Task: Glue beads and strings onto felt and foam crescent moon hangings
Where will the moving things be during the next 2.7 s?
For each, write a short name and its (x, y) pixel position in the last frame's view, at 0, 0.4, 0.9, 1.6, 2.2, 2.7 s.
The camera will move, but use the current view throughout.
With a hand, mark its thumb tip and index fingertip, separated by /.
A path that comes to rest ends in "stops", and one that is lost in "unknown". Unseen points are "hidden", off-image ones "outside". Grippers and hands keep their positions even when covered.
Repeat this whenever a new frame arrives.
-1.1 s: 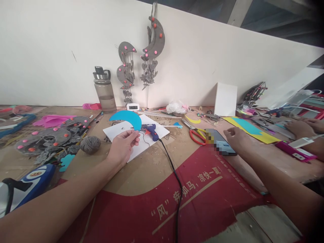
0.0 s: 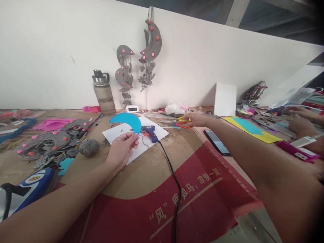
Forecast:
blue foam crescent moon: (129, 119) (129, 119) (129, 119) (129, 119) (120, 115) (117, 115)
left hand: (140, 134)/(136, 136) (140, 135)/(137, 137) (141, 134)/(137, 136) (140, 134)/(137, 137) (134, 129)/(131, 132) (127, 130)/(126, 133)
right hand: (187, 124)/(184, 122) (187, 118)/(183, 115) (223, 124)/(225, 127) (211, 141)/(224, 142) (193, 131)/(194, 124) (163, 136)/(162, 131)

